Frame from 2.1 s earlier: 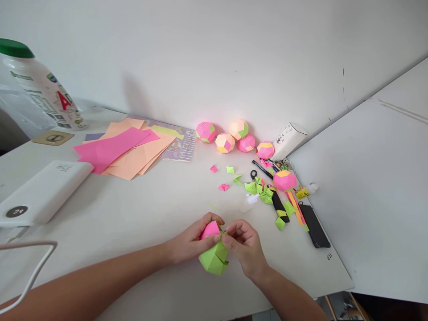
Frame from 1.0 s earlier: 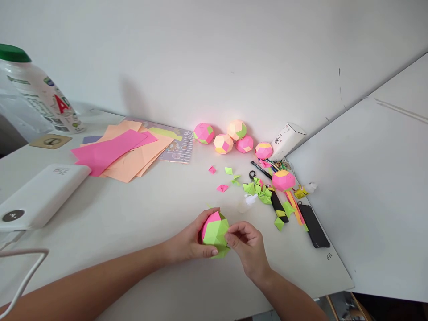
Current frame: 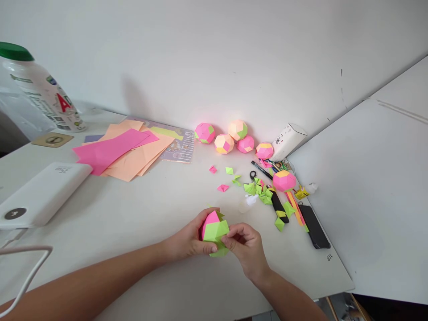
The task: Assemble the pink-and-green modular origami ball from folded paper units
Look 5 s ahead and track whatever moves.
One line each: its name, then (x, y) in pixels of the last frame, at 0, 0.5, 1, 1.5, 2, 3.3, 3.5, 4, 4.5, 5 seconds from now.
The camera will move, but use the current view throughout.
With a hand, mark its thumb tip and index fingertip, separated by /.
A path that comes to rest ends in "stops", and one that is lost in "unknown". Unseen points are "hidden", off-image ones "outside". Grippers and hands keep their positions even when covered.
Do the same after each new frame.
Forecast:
unfinished pink-and-green origami ball: (215, 234) (218, 237) (216, 240) (215, 241) (211, 231) (218, 261) stops
left hand: (217, 248)/(221, 212) (220, 265)/(219, 207) (220, 264)/(222, 212) (222, 264)/(223, 215) (218, 241)/(212, 214) (222, 248)/(209, 254) (222, 247)/(210, 253) (223, 249)/(211, 256) (223, 251)/(210, 257) (224, 245)/(217, 254)
right hand: (223, 238)/(228, 237) (227, 234)/(233, 232) (221, 238)/(229, 237) (220, 239)/(228, 238) (220, 242)/(224, 231) (224, 253)/(225, 250) (224, 251)/(226, 250) (224, 248)/(222, 250) (223, 249)/(220, 252) (224, 246)/(222, 248)

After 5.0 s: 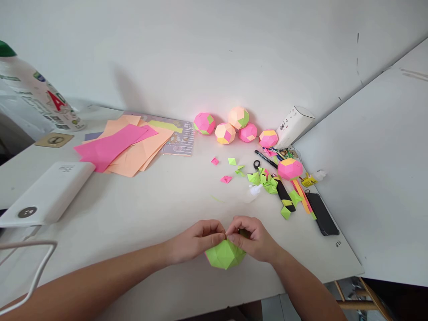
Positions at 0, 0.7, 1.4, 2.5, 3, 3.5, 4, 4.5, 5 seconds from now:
unfinished pink-and-green origami ball: (225, 251) (224, 255) (225, 256) (227, 252) (225, 255) (223, 257) (223, 258) (223, 259) (226, 241)
left hand: (229, 236)/(222, 244) (228, 241)/(216, 247) (229, 244)/(221, 251) (220, 240)/(214, 246) (226, 252)/(224, 254) (227, 257)/(225, 258) (225, 259)/(223, 260) (226, 259)/(222, 260) (219, 223)/(225, 221)
right hand: (229, 236)/(227, 238) (227, 240)/(227, 242) (228, 241)/(227, 242) (235, 234)/(231, 228) (228, 238)/(229, 234) (227, 239)/(227, 235) (229, 253)/(224, 238) (228, 251)/(227, 240) (234, 239)/(235, 231)

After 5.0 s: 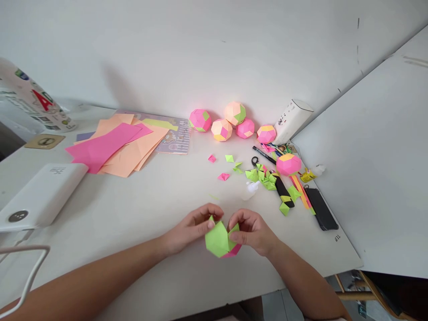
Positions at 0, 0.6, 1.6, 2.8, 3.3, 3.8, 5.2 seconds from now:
unfinished pink-and-green origami ball: (223, 239) (219, 214) (222, 219) (218, 222) (224, 226) (226, 230) (224, 220)
left hand: (215, 222)/(221, 219) (213, 223)/(221, 194) (219, 240)/(220, 197) (219, 240)/(215, 196) (220, 243)/(222, 202) (217, 254)/(222, 203) (209, 210)/(213, 196)
right hand: (231, 237)/(232, 229) (233, 232)/(235, 224) (226, 229)/(222, 222) (227, 233)/(229, 234) (236, 214)/(233, 222) (240, 209)/(236, 220) (236, 221)/(225, 219)

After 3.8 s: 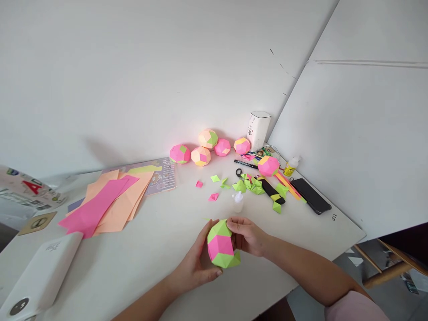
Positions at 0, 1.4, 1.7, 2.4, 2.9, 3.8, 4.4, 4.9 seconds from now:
unfinished pink-and-green origami ball: (221, 245) (218, 237) (217, 244) (215, 246) (214, 244) (210, 239) (209, 248) (209, 253)
small green folded paper unit: hidden hidden hidden hidden hidden (256, 188) (225, 216) (214, 221)
left hand: (219, 271)/(213, 221) (203, 232)/(206, 218) (207, 247)/(212, 219) (222, 272)/(216, 221) (219, 261)/(213, 221) (217, 257)/(211, 215) (215, 271)/(215, 222) (213, 280)/(220, 223)
right hand: (227, 221)/(228, 232) (226, 233)/(218, 234) (224, 237)/(223, 241) (221, 242)/(221, 246) (257, 193)/(251, 191) (251, 186)/(247, 186) (231, 216)/(223, 219) (229, 221)/(217, 225)

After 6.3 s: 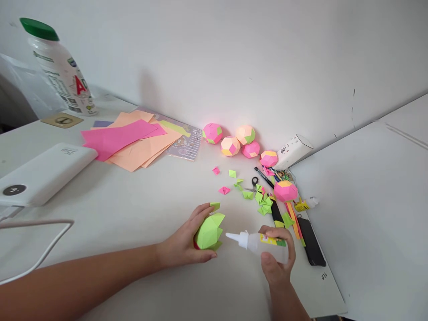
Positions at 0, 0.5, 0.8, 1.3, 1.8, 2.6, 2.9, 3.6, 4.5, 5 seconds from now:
clear glue bottle with white nozzle: (263, 245) (258, 249) (257, 249) (257, 244) stops
small green folded paper unit: (215, 206) (218, 209) (219, 211) (221, 213) stops
left hand: (214, 255)/(218, 208) (213, 269)/(220, 211) (212, 271)/(221, 213) (212, 273)/(223, 216) (213, 272)/(223, 216) (213, 272)/(223, 216) (213, 272)/(223, 216) (213, 271)/(223, 216) stops
right hand: (266, 251)/(268, 236) (258, 252)/(261, 240) (256, 252)/(261, 240) (258, 243)/(261, 235) (258, 239)/(261, 233) (259, 238)/(262, 231) (258, 237)/(262, 231) (258, 236)/(262, 231) (257, 238)/(259, 233) (256, 241)/(261, 234)

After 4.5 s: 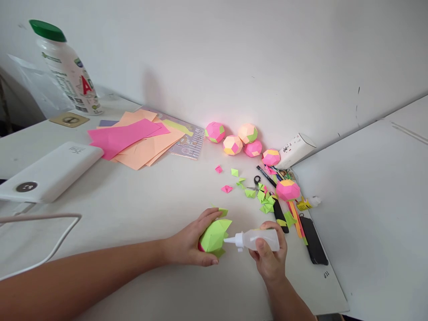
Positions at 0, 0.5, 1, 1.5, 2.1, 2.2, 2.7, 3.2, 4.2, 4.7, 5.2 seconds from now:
unfinished pink-and-green origami ball: (214, 237) (214, 237) (214, 237) (214, 237) (213, 246) (212, 250) (212, 262) stops
clear glue bottle with white nozzle: (257, 240) (258, 239) (257, 240) (258, 238) (266, 227) (263, 222) (259, 224) stops
small green folded paper unit: (223, 212) (223, 212) (223, 212) (224, 214) (228, 219) (229, 221) (230, 231) stops
left hand: (217, 265)/(226, 214) (217, 265)/(226, 213) (217, 266)/(226, 214) (218, 264)/(227, 216) (212, 279)/(229, 224) (210, 285)/(231, 227) (203, 304)/(231, 238) stops
right hand: (259, 236)/(262, 231) (259, 238)/(263, 232) (260, 238)/(263, 232) (262, 237)/(264, 231) (275, 217)/(266, 219) (273, 213)/(264, 219) (265, 216)/(261, 218) (263, 221)/(262, 220) stops

